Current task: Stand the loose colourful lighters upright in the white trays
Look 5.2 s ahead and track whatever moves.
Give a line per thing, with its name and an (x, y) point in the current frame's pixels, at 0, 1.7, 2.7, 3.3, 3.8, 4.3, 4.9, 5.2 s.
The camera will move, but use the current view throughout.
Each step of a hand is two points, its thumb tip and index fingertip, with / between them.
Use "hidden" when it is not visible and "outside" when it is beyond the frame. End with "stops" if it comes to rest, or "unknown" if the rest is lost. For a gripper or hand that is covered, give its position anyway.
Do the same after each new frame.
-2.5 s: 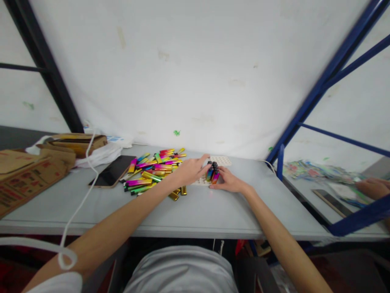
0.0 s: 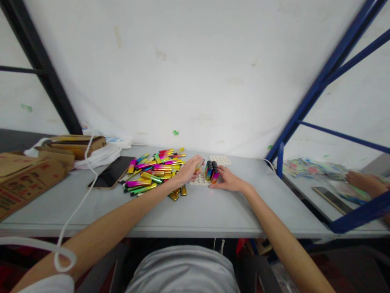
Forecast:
silver and gold lighter: (199, 168) (208, 175) stops
red and gold lighter: hidden hidden hidden (176, 147) (189, 155) (191, 160) (192, 161) (196, 162)
left hand: (203, 159)/(202, 166) (211, 179)/(214, 174) (164, 154)/(163, 155) (178, 140)/(176, 141) (194, 146)/(193, 157) (195, 155)/(190, 164) (195, 150)/(194, 164) (201, 156)/(200, 161)

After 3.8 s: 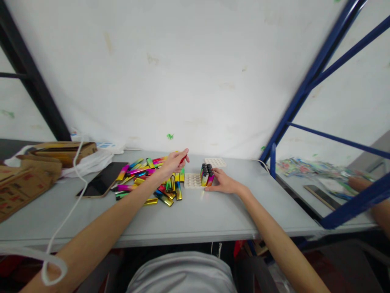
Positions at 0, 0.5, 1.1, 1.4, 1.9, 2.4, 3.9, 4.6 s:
red and gold lighter: (183, 159) (186, 164) (187, 164) (191, 165) (194, 168) (189, 167) (198, 171) (198, 171)
left hand: (189, 150)/(187, 161) (189, 159)/(184, 168) (189, 154)/(189, 168) (196, 159)/(195, 164) (198, 163)/(198, 164) (194, 157)/(197, 161) unknown

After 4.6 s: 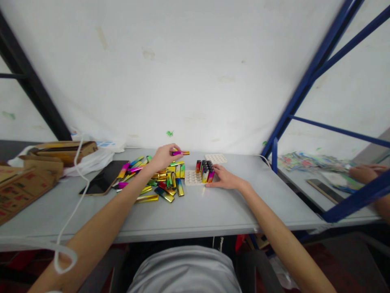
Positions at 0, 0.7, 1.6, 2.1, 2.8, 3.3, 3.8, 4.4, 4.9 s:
magenta and gold lighter: (180, 153) (188, 153) (184, 160) (188, 160) (197, 168) stops
green and gold lighter: hidden hidden hidden hidden hidden hidden hidden (179, 163) (179, 150)
left hand: (184, 156)/(181, 153) (195, 155)/(194, 157) (189, 159)/(185, 165) (197, 160)/(192, 164) (199, 164)/(201, 162) (200, 169)/(203, 160) (178, 162)/(177, 164) (179, 164)/(177, 165) (184, 144)/(181, 147)

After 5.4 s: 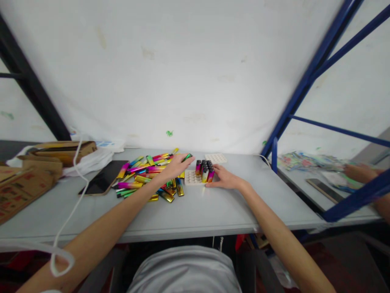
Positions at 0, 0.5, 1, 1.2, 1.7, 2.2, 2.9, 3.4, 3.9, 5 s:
green and gold lighter: (187, 158) (185, 159) (188, 160) (191, 162) (196, 169) stops
magenta and gold lighter: hidden hidden hidden hidden hidden hidden hidden hidden (141, 153) (186, 161)
left hand: (195, 157)/(188, 164) (191, 159)/(184, 165) (196, 159)/(192, 159) (200, 162)/(195, 163) (202, 165)/(203, 164) (202, 169)/(203, 169) (193, 160)/(193, 160) (147, 165)/(143, 162) (144, 156)/(141, 154) (192, 152)/(187, 163)

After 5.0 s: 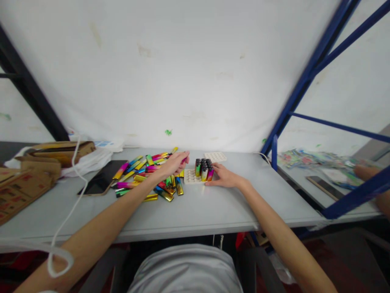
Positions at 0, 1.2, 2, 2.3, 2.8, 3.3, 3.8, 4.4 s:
magenta and gold lighter: (185, 160) (185, 162) (186, 162) (194, 163) (198, 171) stops
left hand: (191, 151)/(186, 162) (191, 153)/(190, 163) (192, 154)/(190, 160) (198, 158)/(196, 162) (201, 169)/(201, 166) (194, 162)/(193, 161) (167, 167)/(165, 169) (159, 168)/(159, 169)

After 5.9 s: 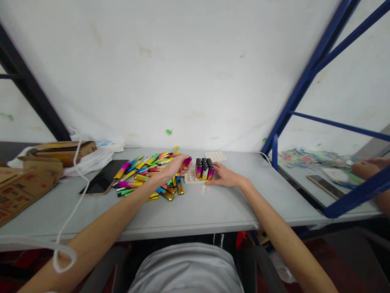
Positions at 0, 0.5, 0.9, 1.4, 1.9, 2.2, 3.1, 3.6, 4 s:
magenta and gold lighter: (186, 164) (187, 163) (191, 172) (199, 173) stops
silver and gold lighter: hidden hidden hidden hidden hidden hidden (173, 149) (185, 163) (184, 160)
left hand: (193, 155)/(188, 166) (195, 154)/(192, 164) (204, 164)/(200, 168) (202, 170)/(201, 170) (203, 170)/(201, 168) (183, 154)/(182, 157) (177, 153)/(175, 151) (191, 156)/(187, 160) (192, 157)/(191, 158)

